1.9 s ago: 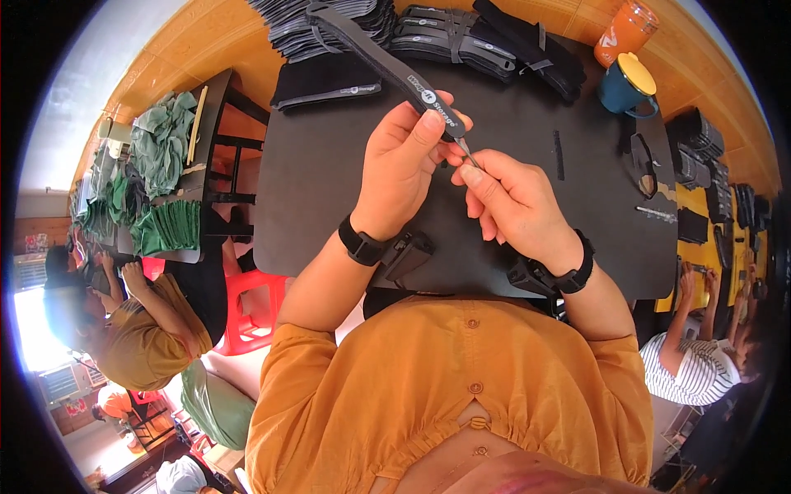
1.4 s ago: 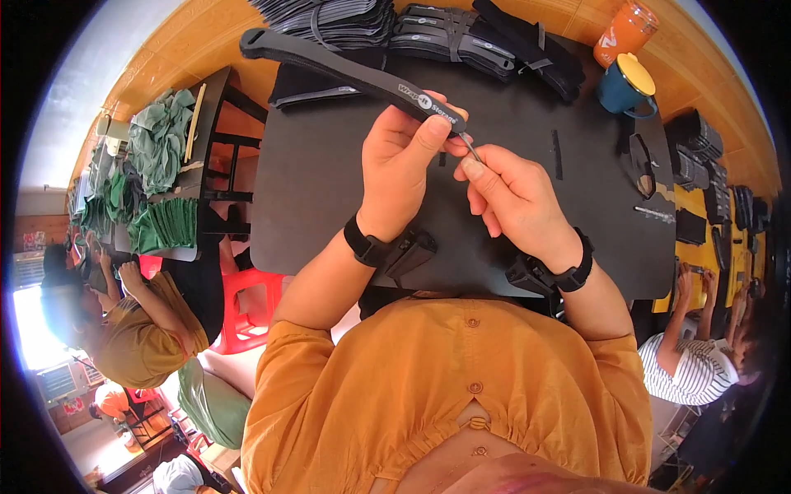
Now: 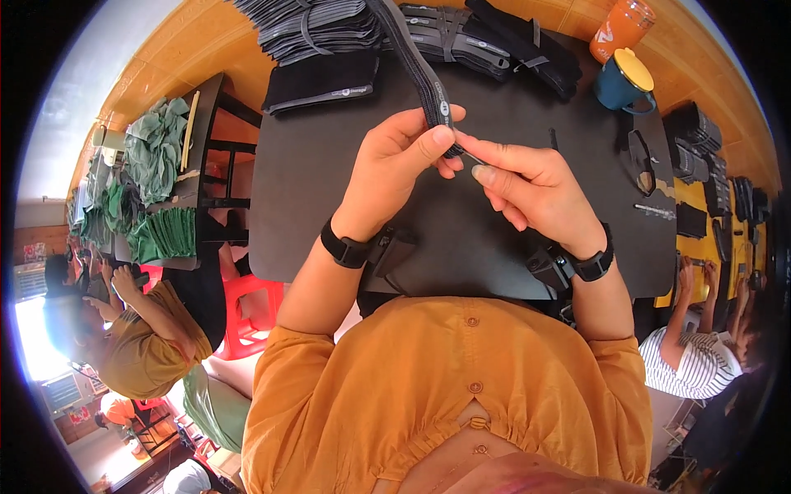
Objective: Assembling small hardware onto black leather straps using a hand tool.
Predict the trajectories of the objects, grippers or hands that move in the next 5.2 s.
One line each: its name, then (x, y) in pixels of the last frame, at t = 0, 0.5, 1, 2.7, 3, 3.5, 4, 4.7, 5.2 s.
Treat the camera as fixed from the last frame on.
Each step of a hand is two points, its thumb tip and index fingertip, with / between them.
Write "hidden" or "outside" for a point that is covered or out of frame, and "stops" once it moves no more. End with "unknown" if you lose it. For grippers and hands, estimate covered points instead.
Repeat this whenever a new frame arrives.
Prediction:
stack of black straps with white logo: (420, 72) (437, 76) (508, 93) (483, 222) stops
single black strap with white logo: hidden hidden hidden (592, 155) (488, 153) (491, 185) (503, 113) (494, 127) (499, 142)
yellow-handled screwdriver: (480, 163) (490, 180) (561, 160) hidden hidden (562, 138) (592, 133) (584, 140) (592, 130)
left hand: (445, 129)/(460, 111) (450, 157)/(459, 120) (464, 136)/(464, 172) (447, 204)/(450, 181) (472, 156)/(484, 147) (476, 207)/(495, 175) (434, 118)/(436, 120) (430, 118)/(421, 127) (426, 69)/(440, 79)
right hand: (482, 173)/(457, 139) (484, 179)/(454, 145) (525, 158)/(523, 107) (633, 162)/(627, 152) (499, 206)/(472, 189) (527, 119)/(521, 113) (566, 105)/(563, 108) (555, 130)/(563, 139) (550, 135)/(570, 137)

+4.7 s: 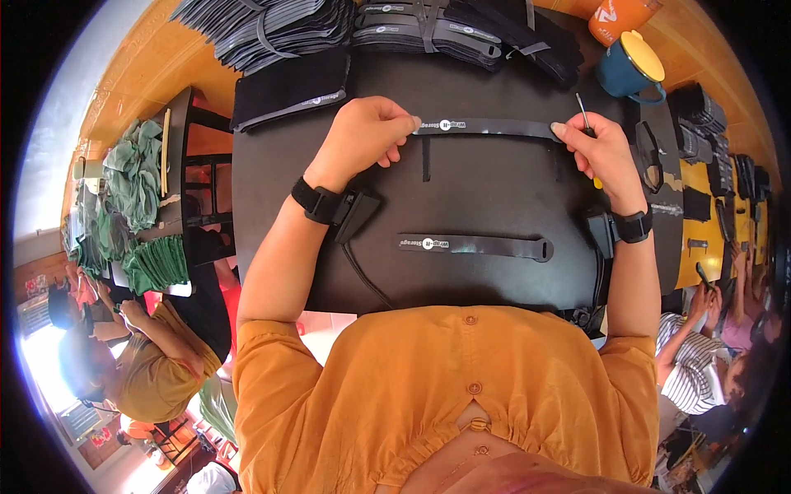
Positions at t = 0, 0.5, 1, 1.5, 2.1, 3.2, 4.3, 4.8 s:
single black strap with white logo: (487, 126) (489, 174) (459, 197) (489, 119) (482, 131) (491, 126) stops
yellow-handled screwdriver: (590, 138) (603, 142) (535, 134) (597, 134) (581, 132) (581, 129) (579, 121) (574, 119)
left hand: (414, 120)/(405, 130) (401, 79)/(420, 87) (454, 152)/(447, 103) (424, 125)/(424, 141) (422, 127)/(404, 132) (420, 124)/(400, 133) (417, 120)/(397, 126) (418, 118)/(398, 126)
right hand: (556, 127)/(565, 136) (554, 148)/(576, 148) (448, 161)/(488, 150) (572, 96)/(567, 102) (551, 126)/(559, 137) (552, 127)/(560, 137) (553, 117)/(555, 117) (546, 126)/(553, 122)

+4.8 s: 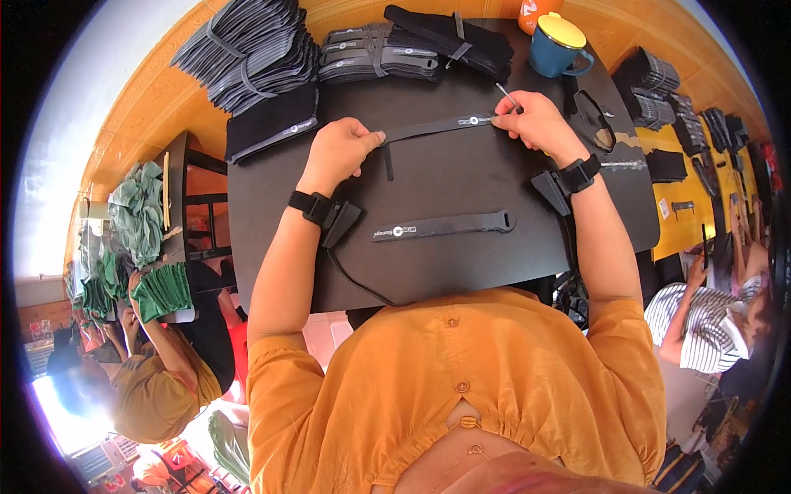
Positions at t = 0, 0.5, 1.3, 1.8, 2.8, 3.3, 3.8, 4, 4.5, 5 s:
stack of black straps with white logo: (445, 225) (445, 225) (446, 162) (431, 63) (338, 45) (339, 45) (332, 44) (314, 43) (297, 46) (276, 47)
single black strap with white logo: (438, 125) (434, 125) (365, 136) stops
yellow-handled screwdriver: (519, 109) (519, 110) (513, 95) (491, 50) (400, 98) (397, 107) (397, 103) (394, 105) (393, 107) (386, 115)
left hand: (381, 136)/(366, 147) (376, 138)/(364, 138) (417, 200)/(404, 182) (402, 81)/(424, 85) (335, 53)/(376, 47) (333, 54)/(379, 49) (331, 52)/(374, 48) (320, 53)/(358, 45) (316, 57)/(349, 61) (296, 58)/(332, 59)
right hand: (495, 121)/(501, 117) (499, 112)/(501, 112) (485, 94)/(489, 105) (452, 11)/(433, 13) (402, 105)/(409, 115) (406, 119)/(409, 131) (406, 111)/(403, 129) (400, 114)/(402, 136) (396, 118)/(401, 144) (386, 130)/(394, 158)

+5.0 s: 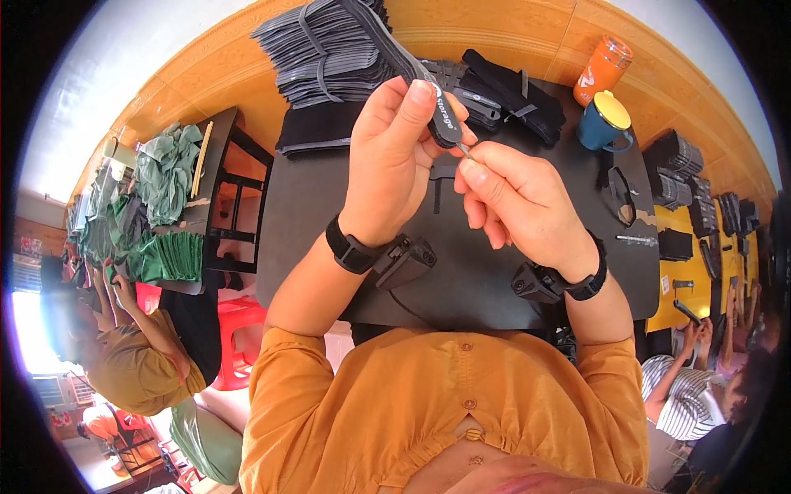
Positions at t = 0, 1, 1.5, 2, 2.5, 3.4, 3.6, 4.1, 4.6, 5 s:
stack of black straps with white logo: (408, 64) (442, 68) (451, 80) (476, 87) (485, 87) (456, 72) (456, 67) (445, 67) (423, 55) (423, 61)
yellow-handled screwdriver: (470, 156) (504, 182) (526, 153) (523, 156) (530, 138) (489, 153) (519, 196) (482, 153) (483, 140) (488, 142)
left hand: (413, 79)/(436, 90) (454, 101)/(456, 96) (449, 96)/(471, 108) (476, 114)/(483, 124) (479, 117)/(502, 129) (450, 95)/(478, 103) (454, 98)/(479, 101) (464, 104)/(465, 96) (445, 94)/(474, 105) (449, 99)/(478, 110)
right hand: (468, 170)/(466, 195) (486, 157)/(487, 193) (483, 170)/(490, 155) (486, 171)/(488, 167) (497, 151)/(497, 151) (493, 157)/(497, 191) (495, 154)/(498, 193) (486, 161)/(484, 192) (491, 150)/(488, 161) (495, 155)/(494, 171)

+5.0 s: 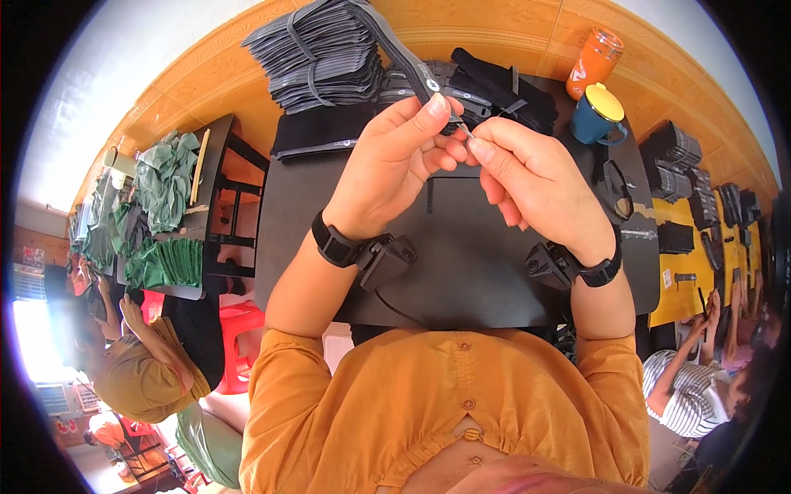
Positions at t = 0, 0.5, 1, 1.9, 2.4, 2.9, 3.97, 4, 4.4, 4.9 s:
stack of black straps with white logo: (405, 62) (387, 61) (402, 66) (455, 218) (460, 210) (458, 219) (450, 234) (451, 234) (466, 233) (459, 221)
yellow-handled screwdriver: (473, 138) (474, 134) (474, 167) (508, 291) (509, 306) (511, 325) (506, 311) (507, 311) (511, 321) (496, 311)
left hand: (432, 98)/(463, 107) (441, 101)/(459, 104) (435, 123)/(462, 136) (457, 273)/(464, 279) (462, 261)/(470, 272) (474, 270)/(480, 278) (457, 261)/(486, 272) (457, 262)/(487, 273) (472, 272)/(495, 279) (473, 273)/(490, 273)
right hand: (481, 151)/(481, 168) (480, 148)/(481, 153) (484, 184)/(481, 193) (471, 299)/(475, 288) (486, 295)/(486, 290) (495, 303)/(490, 300) (511, 327)/(500, 320) (510, 327)/(497, 322) (516, 329)/(493, 335) (500, 323)/(483, 331)

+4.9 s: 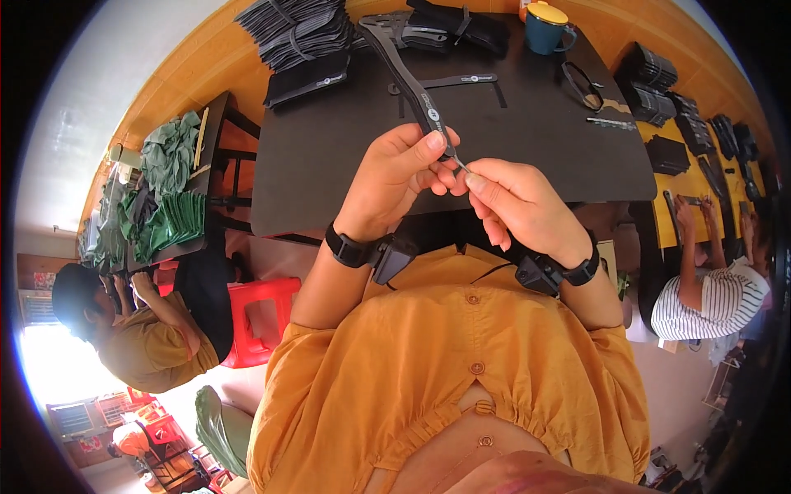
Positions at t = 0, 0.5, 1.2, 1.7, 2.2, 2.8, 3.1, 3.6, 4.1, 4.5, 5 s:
stack of black straps with white logo: (412, 89) (395, 92) (386, 91) (381, 99) (396, 99) (408, 106) (417, 108) (424, 95) (430, 92) (426, 86) (416, 85)
yellow-handled screwdriver: (468, 172) (452, 164) (433, 147) (457, 172) (458, 137) (461, 139) (455, 150) (461, 147) (466, 148) (465, 147) (497, 191)
left hand: (434, 130)/(455, 139) (416, 124)/(437, 135) (407, 117)/(426, 125) (403, 122)/(423, 132) (411, 125)/(430, 144) (433, 140)/(433, 165) (435, 156)/(411, 177) (430, 161)/(422, 162) (436, 158)/(420, 159) (435, 157)/(418, 155) (417, 132)/(420, 151)
right hand: (474, 181)/(462, 199) (453, 172)/(450, 191) (435, 157)/(437, 157) (438, 152)/(439, 176) (432, 143)/(435, 138) (441, 145)/(445, 151) (435, 157)/(437, 165) (438, 153)/(445, 156) (448, 144)/(446, 154) (445, 144)/(442, 152) (626, 150)/(559, 175)

